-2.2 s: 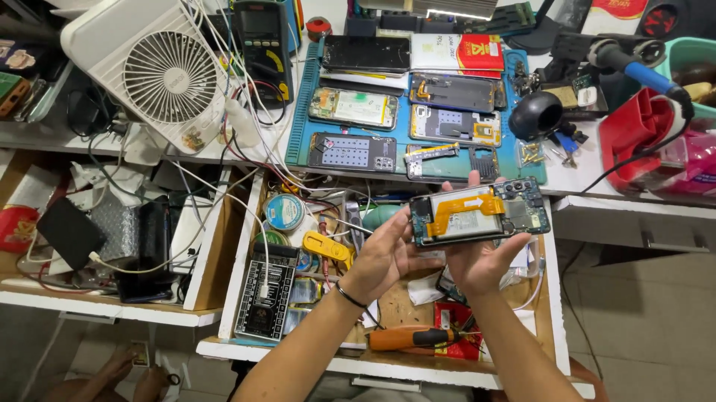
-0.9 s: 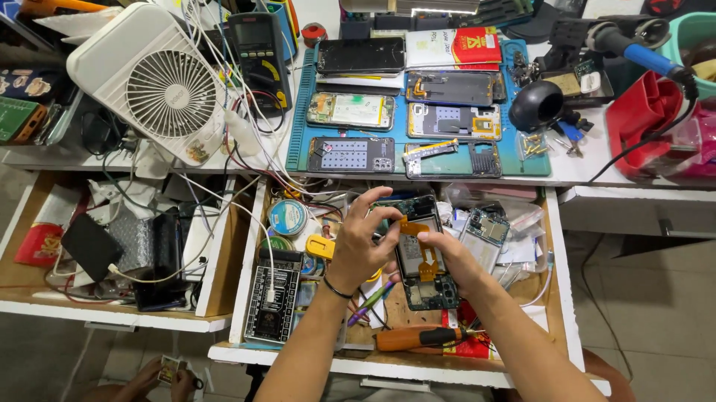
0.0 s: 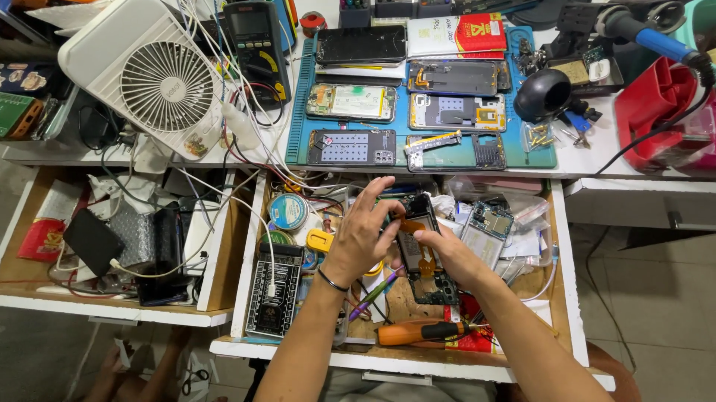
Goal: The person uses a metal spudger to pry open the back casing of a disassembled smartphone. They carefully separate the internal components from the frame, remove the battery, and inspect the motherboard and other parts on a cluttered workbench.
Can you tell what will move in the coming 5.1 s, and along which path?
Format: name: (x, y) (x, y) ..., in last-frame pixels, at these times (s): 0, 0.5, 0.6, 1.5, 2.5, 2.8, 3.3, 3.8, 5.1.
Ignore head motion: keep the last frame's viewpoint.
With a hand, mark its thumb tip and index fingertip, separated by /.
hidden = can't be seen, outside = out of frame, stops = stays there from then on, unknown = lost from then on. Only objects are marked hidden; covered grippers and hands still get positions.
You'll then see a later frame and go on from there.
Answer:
phone chassis with black battery bay: (425, 249) (423, 248) (426, 245) (434, 237) (432, 237) (430, 235) (445, 228) (477, 212) (413, 235)
orange flex cable: (421, 237) (420, 237) (423, 234) (414, 213) (457, 108) (468, 100) (465, 110) stops
flat silver phone battery: (417, 250) (415, 248) (419, 244) (434, 229) (433, 226) (431, 225) (446, 217) (479, 203) (416, 243)
left hand: (399, 222)/(403, 213) (396, 223)/(398, 212) (400, 220)/(399, 208) (386, 205)/(385, 200) (436, 97)/(429, 95) (444, 96)/(435, 96) (461, 70)/(451, 77) (409, 207)/(426, 208) (362, 184)/(377, 171)
right hand: (412, 236)/(399, 228) (413, 233)/(398, 229) (415, 229)/(399, 225) (450, 198)/(401, 216) (455, 202)/(409, 213) (464, 199)/(440, 198) (482, 190)/(417, 197) (525, 189)/(461, 172) (462, 196)/(385, 227)

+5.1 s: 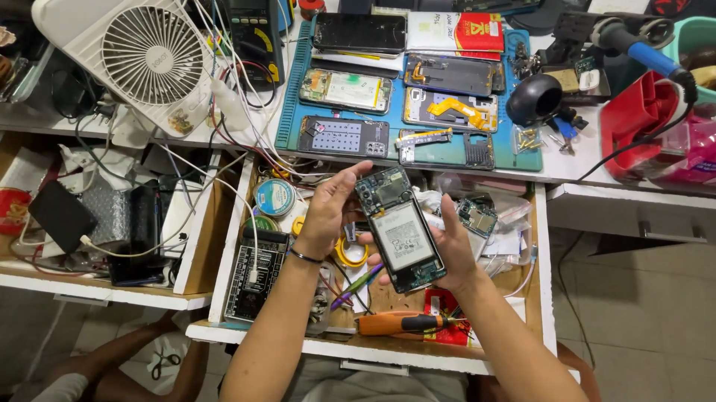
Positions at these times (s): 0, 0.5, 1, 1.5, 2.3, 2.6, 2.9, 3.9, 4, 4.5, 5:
phone chassis with black battery bay: (399, 229) (509, 181) (515, 182) (501, 183) (471, 188) (484, 189) (485, 191) (432, 200) (430, 201) (431, 198) (436, 200)
flat silver phone battery: (402, 237) (506, 186) (510, 186) (496, 187) (464, 196) (476, 193) (480, 193) (430, 207) (428, 207) (432, 201) (436, 200)
metal spudger: hidden (372, 224) (366, 196) (378, 184) (412, 227) (422, 228) (422, 230) (435, 216) (437, 228) (447, 246) (445, 257)
left hand: (352, 175)/(367, 163) (362, 226)/(363, 217) (353, 215)/(358, 212) (355, 196)/(355, 196) (401, 236)/(392, 242) (417, 238)/(416, 240) (417, 240)/(418, 238) (436, 236)/(414, 218) (432, 239)/(415, 226) (431, 229)/(425, 232) (436, 226)/(441, 234)
right hand: (449, 194)/(372, 219) (546, 181)/(509, 151) (550, 183)/(520, 152) (539, 181)/(501, 152) (508, 187)/(457, 165) (515, 191)/(480, 163) (517, 190)/(482, 165) (475, 192)/(419, 183) (468, 194)/(417, 188) (458, 189)/(406, 185) (468, 188)/(409, 185)

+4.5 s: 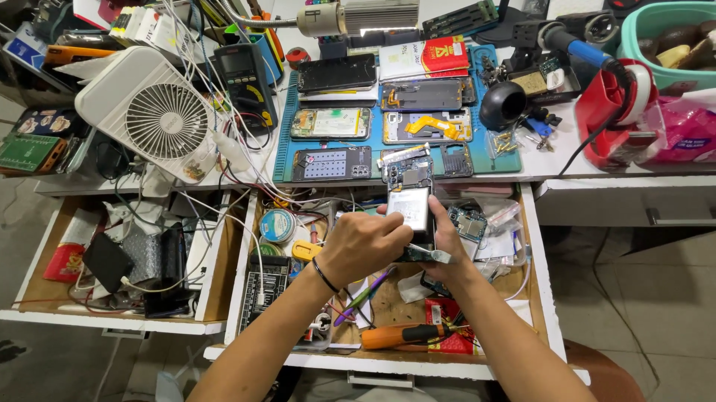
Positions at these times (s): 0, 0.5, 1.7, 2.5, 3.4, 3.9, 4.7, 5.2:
phone chassis with black battery bay: (409, 208) (412, 208) (416, 205) (465, 186) (444, 191) (472, 177) (481, 180) (482, 178)
flat silver phone battery: (407, 210) (410, 208) (403, 207) (364, 233) stops
metal spudger: (420, 249) (421, 260) (393, 253) (367, 266) (356, 221) (375, 265) (398, 311) (393, 308)
left hand: (402, 234)/(398, 238) (409, 232)/(414, 238) (385, 228)/(390, 223) (357, 251)/(357, 255) (358, 234)/(367, 216) (374, 274)/(383, 261) (389, 307)/(383, 302) (412, 245)/(417, 236)
right hand: (431, 196)/(387, 199) (438, 194)/(387, 198) (440, 193)/(393, 197) (499, 179)/(455, 161) (453, 193)/(423, 178) (474, 182)/(467, 154) (531, 181)/(476, 153) (531, 181)/(478, 152)

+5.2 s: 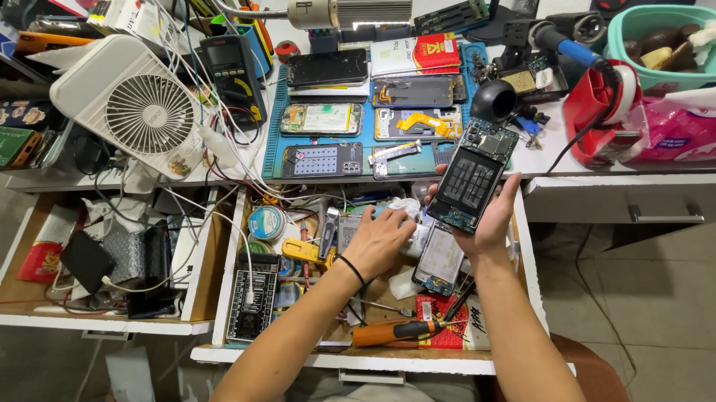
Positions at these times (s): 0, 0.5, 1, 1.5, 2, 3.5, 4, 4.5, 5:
phone chassis with black battery bay: (472, 175) (467, 176) (439, 181) (437, 181) (393, 208) (402, 124) stops
puffy silver phone battery: (412, 237) (381, 219) (430, 194) (429, 189) (393, 213) (399, 124) stops
left hand: (402, 241)/(407, 232) (370, 241)/(377, 206) (437, 219)/(418, 188) (440, 206)/(421, 184) (381, 215)/(378, 197) (387, 147)/(401, 106) (390, 147)/(408, 106) (389, 148)/(413, 108) (400, 124)/(412, 100)
right hand: (520, 178)/(468, 149) (516, 177)/(459, 152) (480, 187)/(425, 170) (471, 195)/(411, 187) (401, 201)/(377, 201) (389, 212)/(379, 197) (388, 214)/(376, 202) (385, 219)/(371, 208) (400, 207)/(386, 196)

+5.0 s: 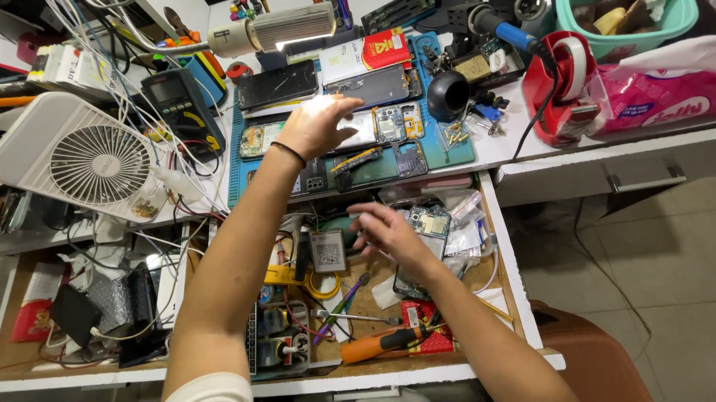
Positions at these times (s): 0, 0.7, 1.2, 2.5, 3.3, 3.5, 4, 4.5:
flat silver phone battery: (328, 251) (338, 245) (344, 250) (330, 240) (289, 219) (286, 219) (294, 224) (302, 227)
phone chassis with silver battery bay: (423, 248) (423, 248) (428, 251) (448, 248) (363, 201) (368, 207) (356, 218) (344, 222)
left hand: (354, 132)/(362, 106) (337, 268)/(324, 219) (338, 258)/(335, 242) (302, 242)/(335, 211) (272, 214)/(275, 205) (262, 215)/(273, 201) (301, 232)/(286, 212) (307, 245)/(293, 222)
right hand: (364, 219)/(350, 209) (429, 183)/(437, 149) (420, 253)/(442, 225) (441, 254)/(449, 244) (355, 210)/(355, 188) (365, 215)/(366, 197) (353, 223)/(353, 202) (358, 214)/(344, 207)

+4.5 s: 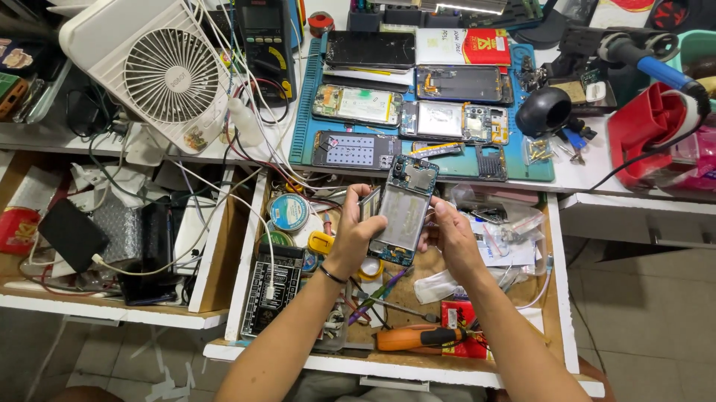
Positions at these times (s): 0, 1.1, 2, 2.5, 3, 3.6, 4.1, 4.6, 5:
flat silver phone battery: (369, 204) (356, 200) (366, 202) (341, 189) (355, 180) (371, 186) (373, 182) (360, 183) (393, 198)
phone chassis with silver battery bay: (404, 210) (389, 201) (400, 216) (414, 203) (424, 199) (420, 199) (413, 207) (399, 198) (423, 207)
left hand: (386, 225)/(374, 197) (378, 215)/(360, 191) (380, 223)/(368, 197) (352, 189)/(346, 172) (348, 184)/(343, 176) (363, 190)/(372, 178) (398, 212)/(368, 169) (384, 208)/(354, 173) (403, 220)/(392, 188)
right hand: (438, 206)/(417, 195) (443, 205)/(407, 209) (417, 230)/(407, 211) (428, 219)/(421, 198) (434, 214)/(430, 195) (430, 215)/(425, 197) (426, 220)/(412, 203) (439, 206)/(411, 206) (416, 217)/(415, 210)

